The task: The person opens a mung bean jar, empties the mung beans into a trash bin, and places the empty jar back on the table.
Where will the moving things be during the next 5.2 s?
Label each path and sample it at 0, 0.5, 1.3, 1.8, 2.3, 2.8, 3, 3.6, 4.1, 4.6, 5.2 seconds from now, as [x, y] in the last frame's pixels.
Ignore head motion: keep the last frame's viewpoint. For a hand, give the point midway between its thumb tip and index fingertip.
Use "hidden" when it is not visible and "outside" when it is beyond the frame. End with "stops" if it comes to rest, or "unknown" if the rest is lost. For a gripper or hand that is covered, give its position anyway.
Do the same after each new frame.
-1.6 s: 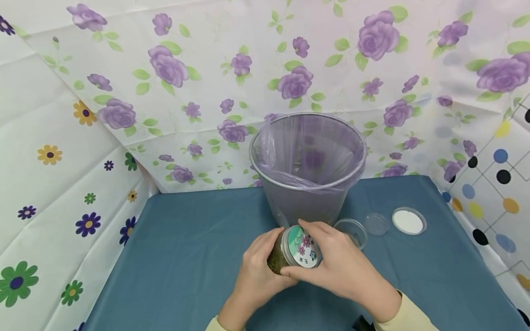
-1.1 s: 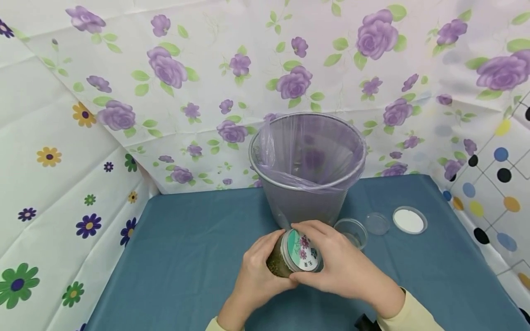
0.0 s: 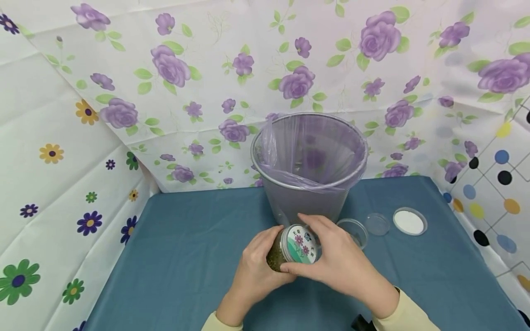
clear plastic mung bean jar: [283, 251] [284, 252] [284, 253] [283, 253] [284, 252] [284, 253] [283, 254] [284, 255] [280, 250] [268, 246] [256, 245]
jar lid with floral top and white lining: [301, 246] [302, 248] [302, 249] [302, 246] [302, 247] [302, 249] [303, 251] [305, 254] [310, 240] [329, 232] [381, 223]
left hand: [288, 245] [287, 247] [287, 246] [288, 247] [288, 246] [287, 248] [287, 248] [288, 249] [281, 246] [268, 242] [257, 241]
right hand: [288, 239] [288, 244] [286, 243] [287, 240] [286, 238] [286, 244] [287, 247] [292, 254] [299, 238] [320, 230] [373, 220]

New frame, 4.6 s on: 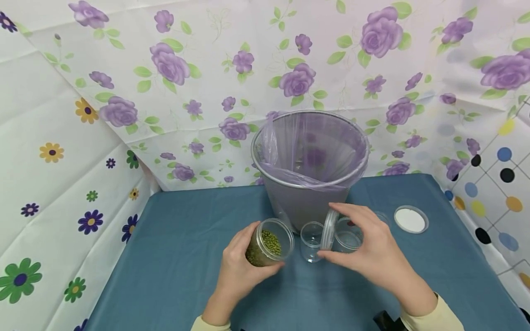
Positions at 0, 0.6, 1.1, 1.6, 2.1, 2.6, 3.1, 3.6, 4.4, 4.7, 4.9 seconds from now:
clear plastic mung bean jar: [269, 245] [257, 243] [252, 245] [253, 246] [252, 246] [253, 247] [253, 248] [251, 248] [244, 239] [239, 228] [237, 221]
jar lid with floral top and white lining: [330, 231] [383, 222] [404, 238] [403, 241] [401, 245] [401, 246] [399, 249] stops
left hand: [269, 241] [257, 239] [252, 240] [252, 241] [251, 242] [253, 243] [253, 244] [251, 244] [244, 236] [240, 226] [239, 219]
right hand: [321, 229] [374, 218] [394, 230] [394, 235] [395, 240] [396, 239] [394, 251] [397, 252] [380, 150] [365, 139] [360, 141]

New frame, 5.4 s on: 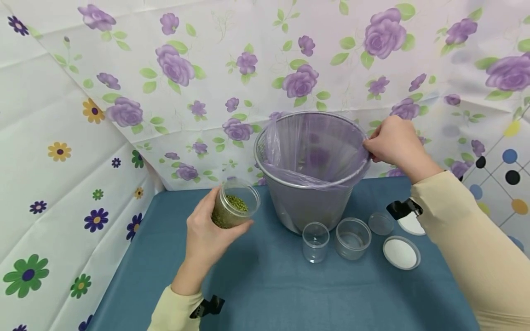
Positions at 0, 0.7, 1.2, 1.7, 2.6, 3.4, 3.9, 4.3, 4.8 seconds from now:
clear plastic mung bean jar: [235, 204] [235, 147] [258, 136] [264, 136] [266, 136] [269, 134] stops
left hand: [235, 202] [233, 150] [251, 137] [257, 137] [262, 137] [265, 135] stops

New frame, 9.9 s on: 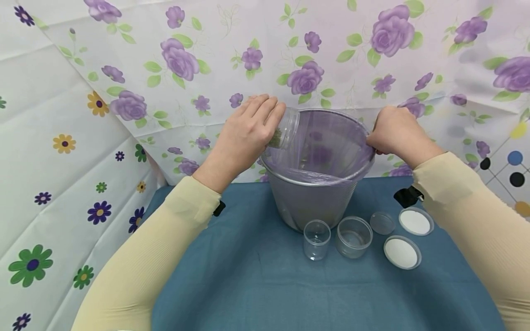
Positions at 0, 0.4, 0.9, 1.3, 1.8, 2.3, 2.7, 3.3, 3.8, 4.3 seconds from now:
clear plastic mung bean jar: [282, 127] [282, 127] [284, 127] [285, 127] [288, 128] [293, 128] [294, 129] [295, 129] [297, 128] [298, 127]
left hand: [273, 113] [273, 113] [274, 113] [275, 113] [279, 114] [285, 115] [287, 117] stops

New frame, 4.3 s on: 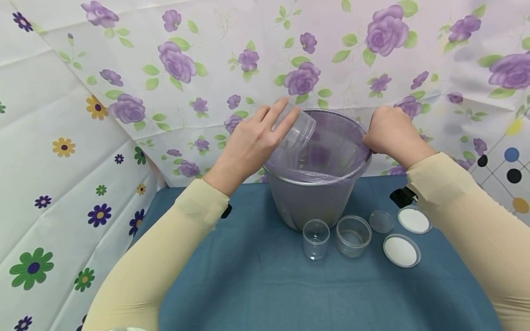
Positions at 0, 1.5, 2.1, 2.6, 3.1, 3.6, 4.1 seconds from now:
clear plastic mung bean jar: [295, 127] [254, 138] [234, 180] [251, 216] [266, 231] [271, 235] [271, 238]
left hand: [284, 119] [249, 141] [234, 179] [250, 214] [265, 228] [270, 232] [269, 235]
right hand: [368, 141] [368, 146] [360, 142] [371, 150] [368, 188] [368, 211] [369, 217]

